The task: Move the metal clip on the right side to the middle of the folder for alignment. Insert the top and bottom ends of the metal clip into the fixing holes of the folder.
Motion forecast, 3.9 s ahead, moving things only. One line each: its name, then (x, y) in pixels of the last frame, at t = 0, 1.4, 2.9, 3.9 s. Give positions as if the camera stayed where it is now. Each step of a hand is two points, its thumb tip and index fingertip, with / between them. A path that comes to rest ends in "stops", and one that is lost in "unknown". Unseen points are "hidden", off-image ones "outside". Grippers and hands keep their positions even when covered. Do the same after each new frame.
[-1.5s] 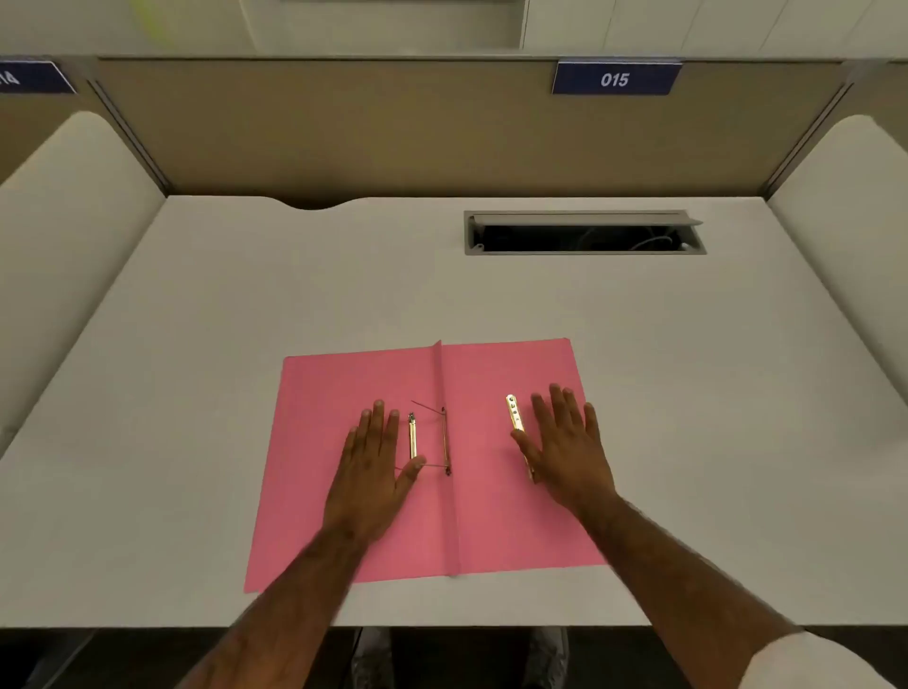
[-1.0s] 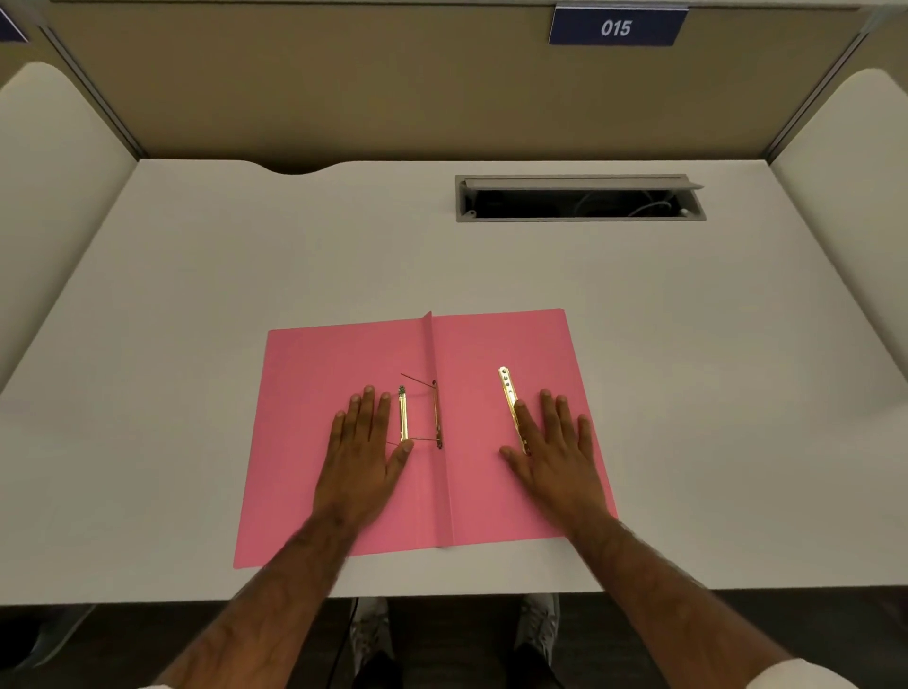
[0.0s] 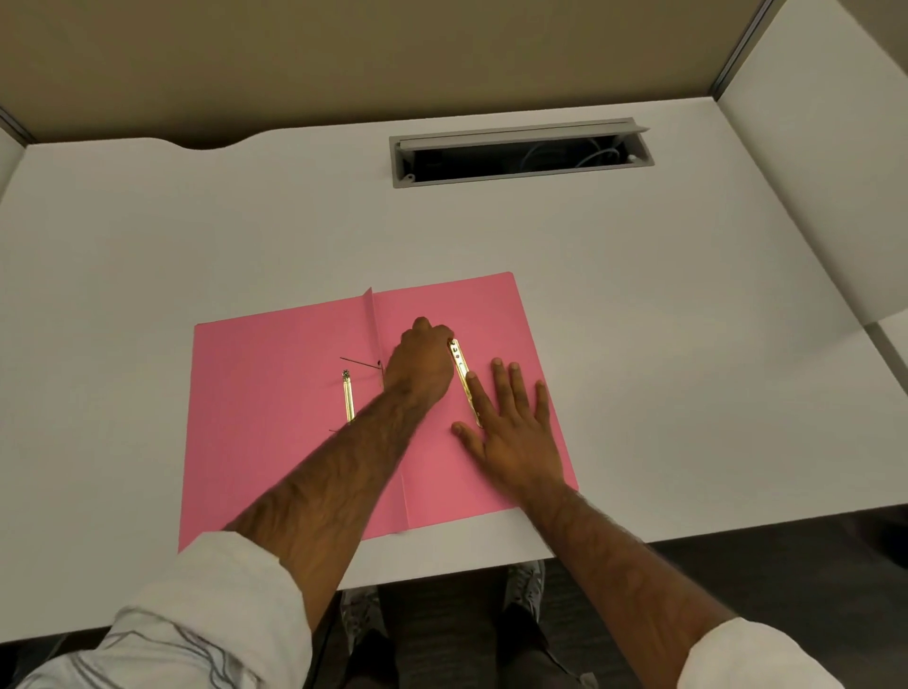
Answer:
gold metal clip bar: (465, 381) (339, 383) (354, 386) (362, 387)
left hand: (440, 352)/(446, 336) (342, 378)/(343, 381) (360, 368)/(355, 379) (368, 368)/(362, 381)
right hand: (459, 423)/(477, 371) (345, 406)/(336, 389) (376, 430)/(365, 425) (379, 415)/(369, 412)

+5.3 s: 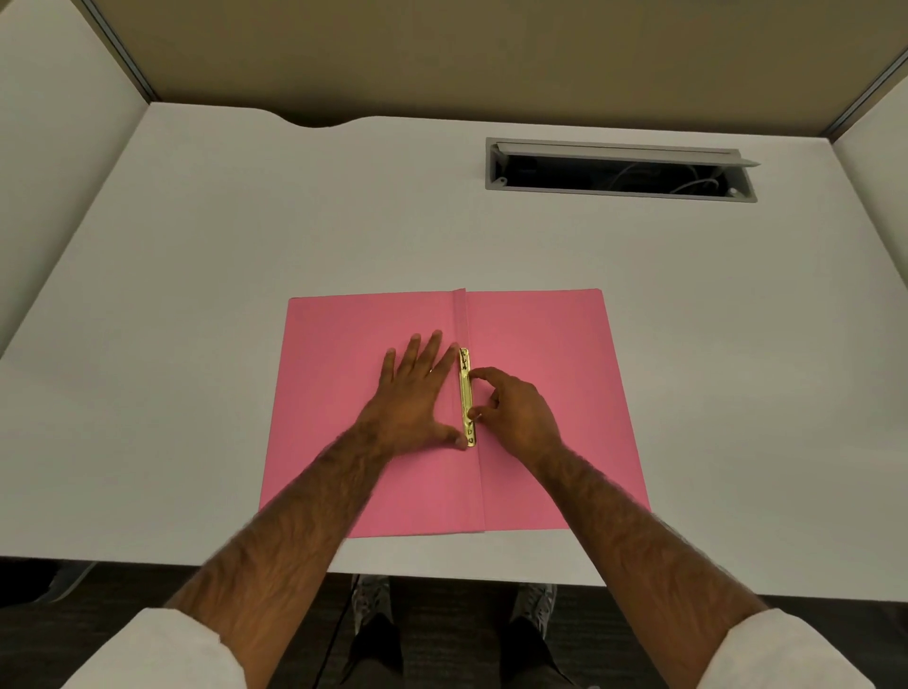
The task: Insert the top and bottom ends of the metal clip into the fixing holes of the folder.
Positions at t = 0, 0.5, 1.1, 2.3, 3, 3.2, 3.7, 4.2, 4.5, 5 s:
gold metal clip bar: (467, 398) (468, 397) (468, 400) (471, 403) (472, 393) (472, 386) (476, 380) stops
left hand: (468, 442)/(450, 341) (468, 441)/(459, 361) (465, 447)/(465, 371) (464, 448)/(465, 371) (464, 443)/(469, 368) (467, 434)/(468, 361) (470, 426)/(472, 356) (470, 428)/(471, 356) (468, 421)/(471, 355) (464, 404)/(471, 357)
right hand: (472, 410)/(471, 372) (472, 410)/(471, 371) (465, 359)/(462, 357) (467, 351)/(466, 348) (492, 367)/(482, 365) (490, 409)/(477, 404) (492, 414)/(484, 407) (488, 427)/(481, 423) (477, 426)/(474, 423) (474, 438)/(475, 433)

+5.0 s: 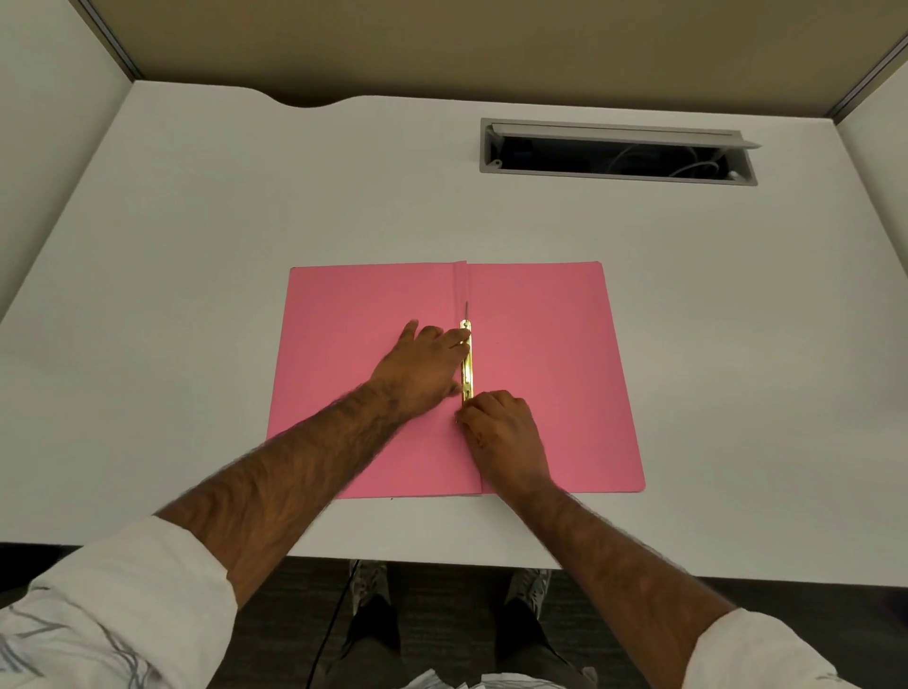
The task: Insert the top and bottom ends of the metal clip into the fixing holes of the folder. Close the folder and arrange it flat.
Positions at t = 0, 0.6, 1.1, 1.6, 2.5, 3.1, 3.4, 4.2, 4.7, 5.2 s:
pink paper folder: (454, 375) (454, 375) (454, 375) (454, 375) (461, 361) (545, 358) (549, 366) (546, 379) (551, 373) (537, 289)
left hand: (455, 391)/(463, 344) (462, 388)/(461, 344) (411, 355)/(410, 320) (307, 278)/(293, 257) (223, 221)/(319, 250) (490, 251)/(503, 238) (544, 323)/(517, 279) (497, 397)/(448, 348) (493, 389)/(481, 356) (463, 282)/(457, 237)
right hand: (465, 425)/(466, 420) (496, 413)/(491, 394) (497, 357)/(522, 317) (493, 353)/(519, 312) (499, 331)/(518, 298) (509, 282)/(475, 261) (631, 281)/(547, 290) (617, 410)/(631, 391) (606, 419)/(632, 391) (595, 359)/(612, 325)

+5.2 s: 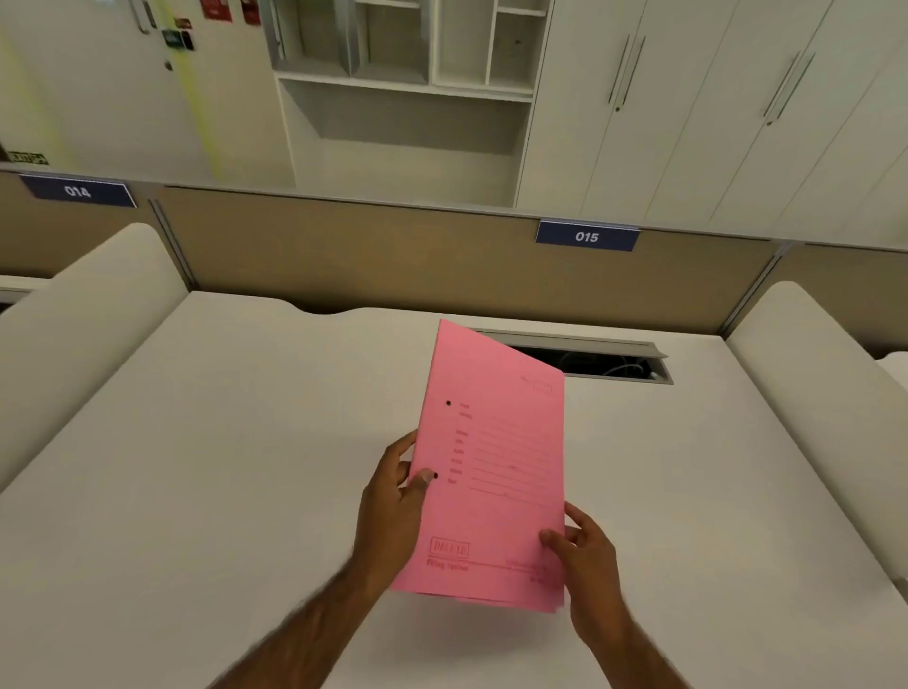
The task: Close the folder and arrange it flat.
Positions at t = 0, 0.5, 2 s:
pink paper folder: (490, 472) (410, 389) (393, 362)
left hand: (427, 467)/(424, 432) (351, 395)/(362, 375) (370, 384)/(344, 358)
right hand: (544, 536)/(557, 503) (477, 419)/(476, 399) (413, 385)/(439, 366)

